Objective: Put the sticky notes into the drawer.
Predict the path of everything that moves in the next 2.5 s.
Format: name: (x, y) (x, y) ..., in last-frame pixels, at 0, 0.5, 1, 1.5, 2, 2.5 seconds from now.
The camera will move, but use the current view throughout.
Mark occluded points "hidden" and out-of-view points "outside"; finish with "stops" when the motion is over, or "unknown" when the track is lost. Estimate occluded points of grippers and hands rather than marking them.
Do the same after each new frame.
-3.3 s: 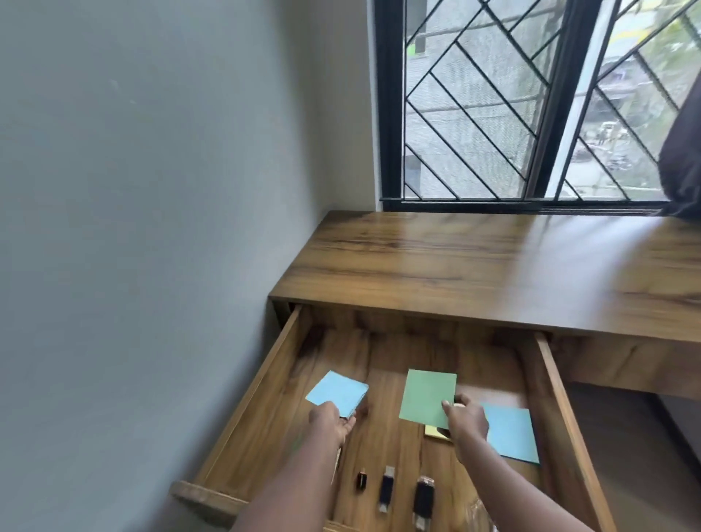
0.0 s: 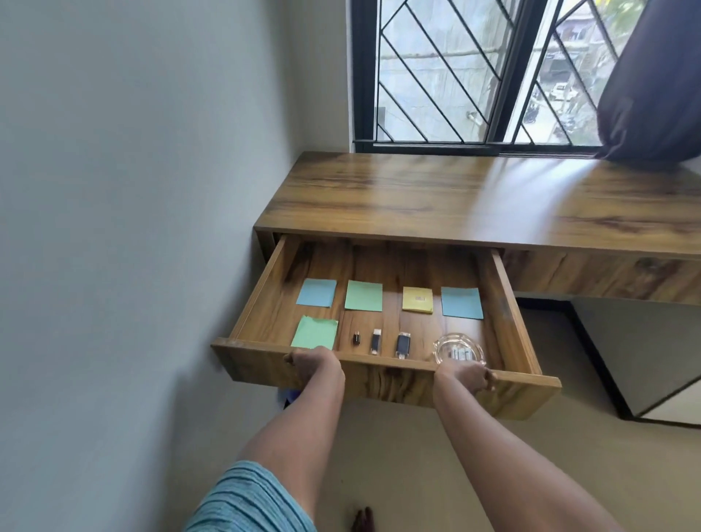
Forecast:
wooden desk drawer: (383, 346) (384, 302) (385, 271) (388, 254) (384, 255) (388, 249)

